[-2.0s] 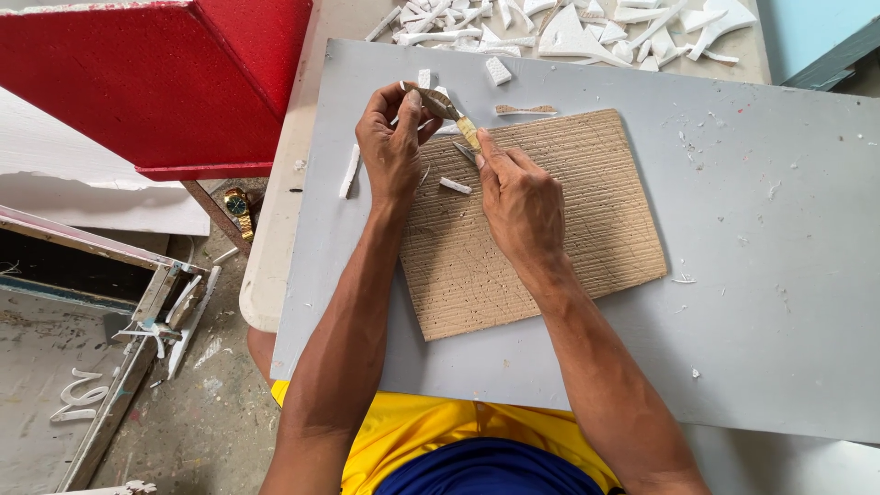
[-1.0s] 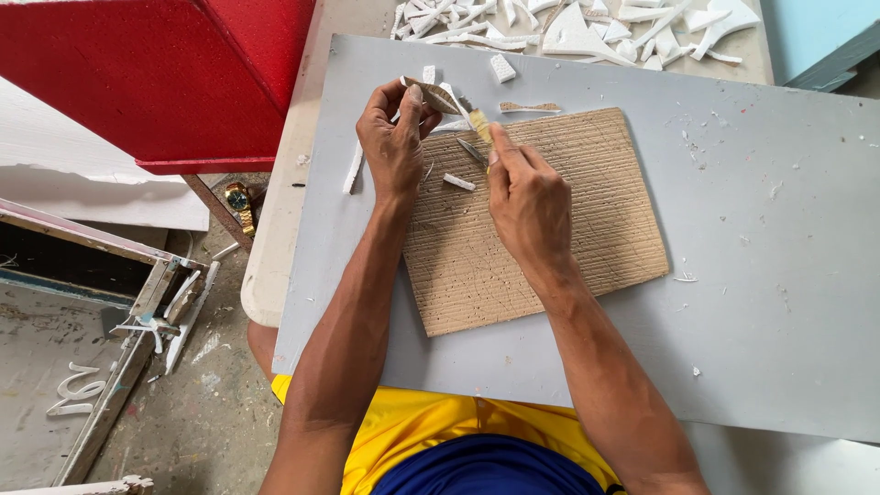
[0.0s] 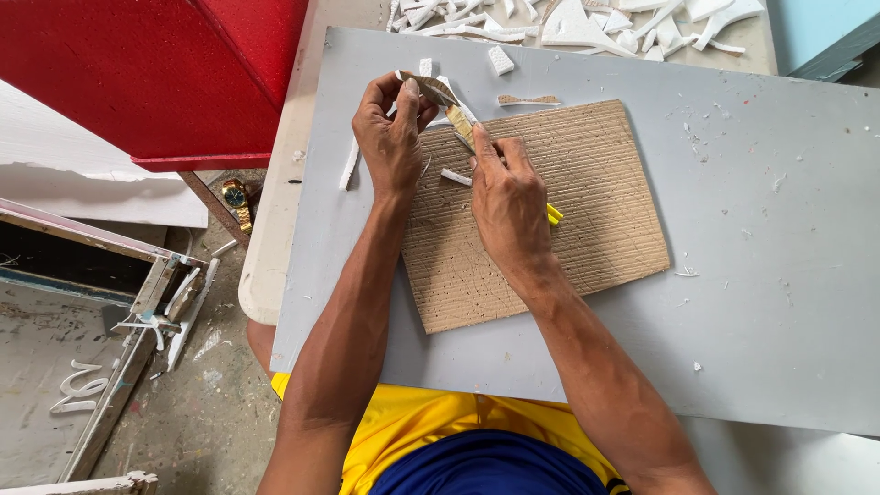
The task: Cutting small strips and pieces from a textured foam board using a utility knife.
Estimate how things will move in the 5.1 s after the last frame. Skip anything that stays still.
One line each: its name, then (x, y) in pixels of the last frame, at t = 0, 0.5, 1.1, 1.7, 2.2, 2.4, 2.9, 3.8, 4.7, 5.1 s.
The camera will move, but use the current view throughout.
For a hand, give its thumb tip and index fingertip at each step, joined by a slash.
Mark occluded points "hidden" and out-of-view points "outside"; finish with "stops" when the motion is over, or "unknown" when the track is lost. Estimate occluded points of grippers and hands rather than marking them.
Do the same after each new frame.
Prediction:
leaf-shaped brown foam piece: (429, 88) (429, 88) (428, 88) (472, 105) (473, 106) (462, 100) (451, 94) stops
knife with tape-wrapped handle: (463, 128) (463, 129) (484, 122) (498, 110) (530, 95) (552, 89) (483, 125) (480, 126) (476, 129) (488, 122)
left hand: (409, 82)/(415, 79) (410, 83)/(415, 78) (407, 82)/(410, 77) (457, 97)/(461, 93) (454, 97)/(460, 92) (441, 91)/(446, 87) (432, 88)/(438, 83) stops
right hand: (476, 165)/(480, 126) (477, 165)/(479, 127) (492, 163)/(503, 124) (485, 133)/(492, 142) (519, 118)/(516, 134) (538, 117)/(544, 102) (486, 151)/(497, 123) (483, 150)/(495, 124) (479, 152)/(493, 126) (494, 153)/(506, 119)

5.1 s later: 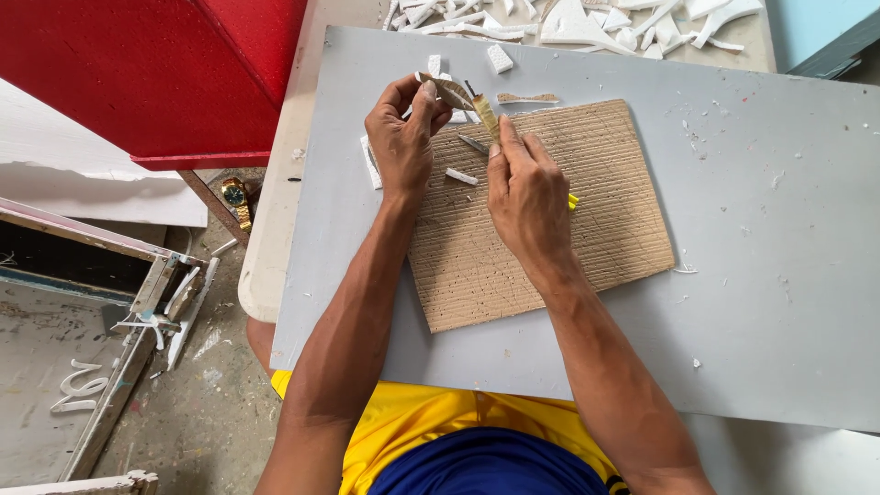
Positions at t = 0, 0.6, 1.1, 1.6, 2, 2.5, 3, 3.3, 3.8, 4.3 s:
knife with tape-wrapped handle: (488, 118) (470, 129) (471, 129) (488, 119) (476, 123) (472, 123) (470, 123) (474, 124) (463, 121) (462, 122)
right hand: (494, 149)/(506, 115) (475, 161)/(485, 121) (477, 160)/(487, 122) (493, 154)/(504, 122) (480, 151)/(491, 118) (476, 148)/(487, 121) (474, 153)/(485, 125) (480, 156)/(489, 123) (470, 159)/(480, 120) (470, 159)/(477, 120)

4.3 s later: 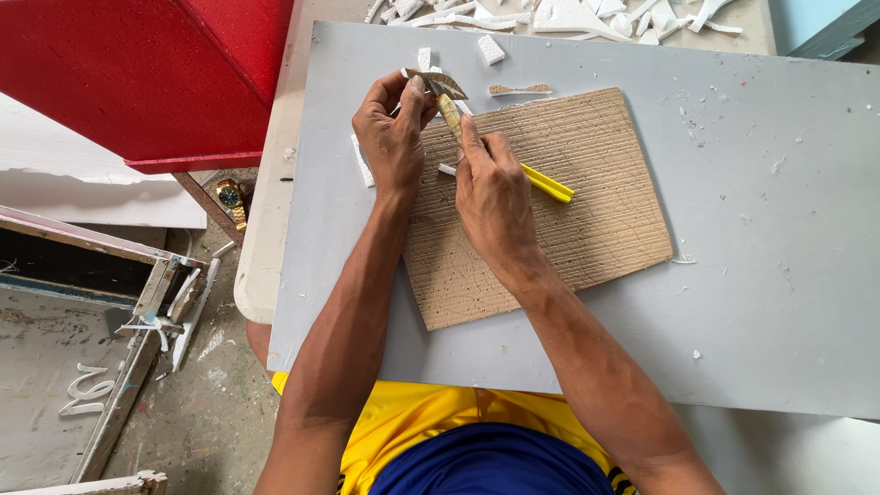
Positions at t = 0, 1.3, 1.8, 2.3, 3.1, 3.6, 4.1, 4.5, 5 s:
leaf-shaped brown foam piece: (439, 83) (452, 101) (469, 129) (445, 118) (430, 122) stops
knife with tape-wrapped handle: (452, 117) (497, 104) (490, 103) (503, 118) (460, 141) stops
left hand: (414, 82)/(422, 77) (431, 87)/(438, 81) (466, 108)/(473, 112) (442, 92)/(456, 108) (431, 95)/(443, 93) stops
right hand: (461, 155)/(468, 115) (487, 135)/(494, 116) (475, 128)/(484, 104) (506, 144)/(502, 125) (466, 164)/(472, 134) (466, 164)/(474, 136) (462, 163)/(472, 136) (468, 165)/(471, 130) (461, 169)/(464, 133)

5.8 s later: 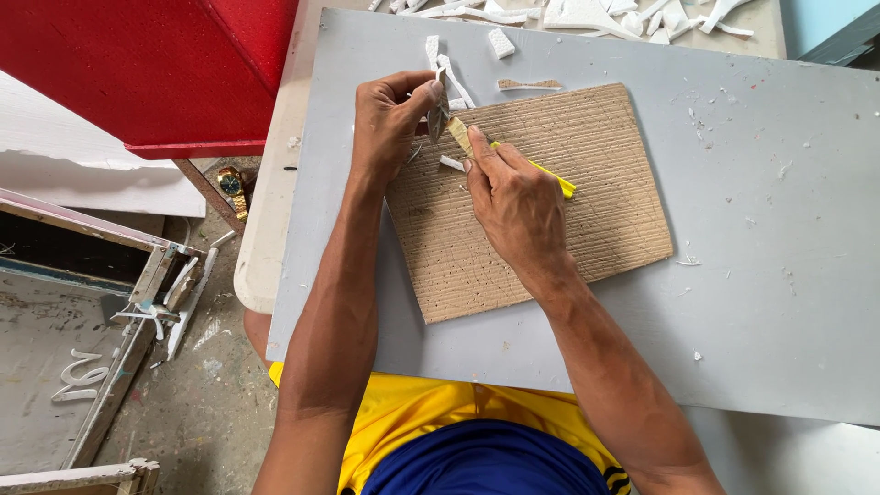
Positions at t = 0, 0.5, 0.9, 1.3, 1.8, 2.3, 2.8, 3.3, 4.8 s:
knife with tape-wrapped handle: (462, 136) (486, 122) (465, 137) (465, 137) (465, 138) (462, 139) (459, 137) (458, 138) (482, 127)
right hand: (469, 162)/(474, 127) (487, 150)/(497, 117) (472, 162)/(479, 135) (474, 160)/(477, 135) (473, 159)/(477, 137) (471, 160)/(473, 136) (468, 167)/(472, 129) (468, 169)/(469, 131) (487, 160)/(494, 126)

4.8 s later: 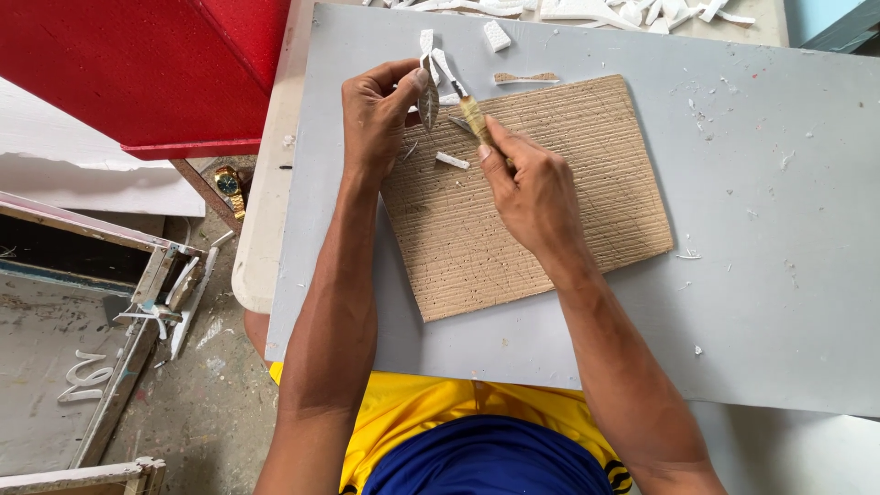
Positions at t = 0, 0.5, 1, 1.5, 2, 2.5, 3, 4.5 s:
leaf-shaped brown foam piece: (428, 99) (427, 98) (427, 100) (427, 101) (426, 97) (424, 96) (424, 95) (473, 110)
knife with tape-wrapped handle: (477, 121) (456, 135) (456, 137) (454, 139) (451, 138) (448, 138) (445, 138) (508, 98)
left hand: (425, 72)/(434, 66) (423, 72)/(433, 66) (425, 71)/(433, 65) (424, 71)/(431, 65) (422, 70)/(429, 64) (419, 68)/(426, 62) (418, 68)/(426, 60) (466, 85)/(472, 87)
right hand: (483, 155)/(489, 120) (468, 161)/(470, 134) (468, 161)/(467, 138) (466, 161)/(464, 140) (464, 168)/(467, 131) (457, 172)/(462, 133) (454, 172)/(461, 134) (476, 127)/(474, 123)

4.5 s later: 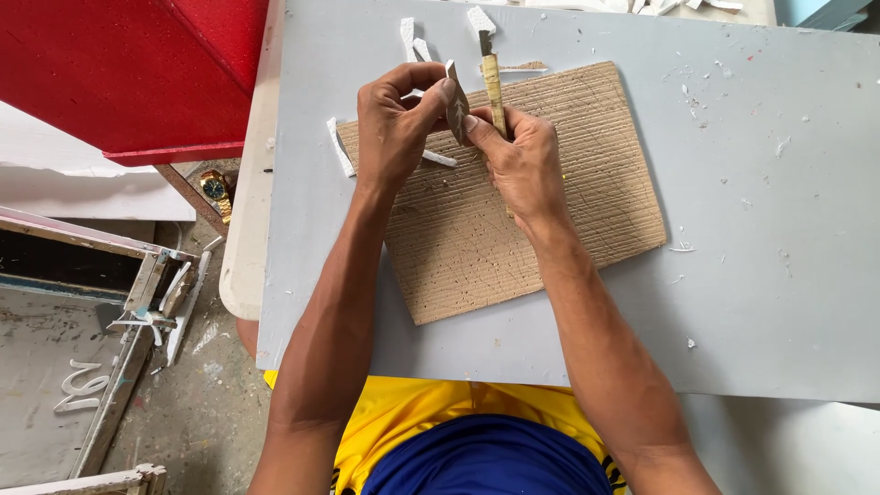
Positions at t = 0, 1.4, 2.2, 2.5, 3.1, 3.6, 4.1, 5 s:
leaf-shaped brown foam piece: (458, 107) (414, 67) (411, 65) (417, 68) (420, 73) (421, 72) (420, 72) (419, 80)
knife with tape-wrapped handle: (494, 94) (482, 102) (476, 101) (476, 101) (476, 101) (476, 101) (476, 101) hidden
yellow utility knife: hidden (481, 143) (482, 106) (460, 115) (460, 122) (458, 124) (456, 126) (452, 63)
left hand: (449, 82)/(455, 83) (425, 68)/(412, 52) (419, 63)/(424, 61) (430, 65)/(431, 66) (431, 69)/(433, 69) (432, 71)/(435, 72) (425, 69)/(430, 81) (414, 92)/(424, 64)
right hand: (462, 124)/(459, 121) (494, 149)/(495, 122) (498, 110)/(494, 115) (469, 119)/(467, 117) (460, 132)/(468, 109) (460, 134)/(464, 112) (457, 142)/(469, 107) (434, 77)/(442, 70)

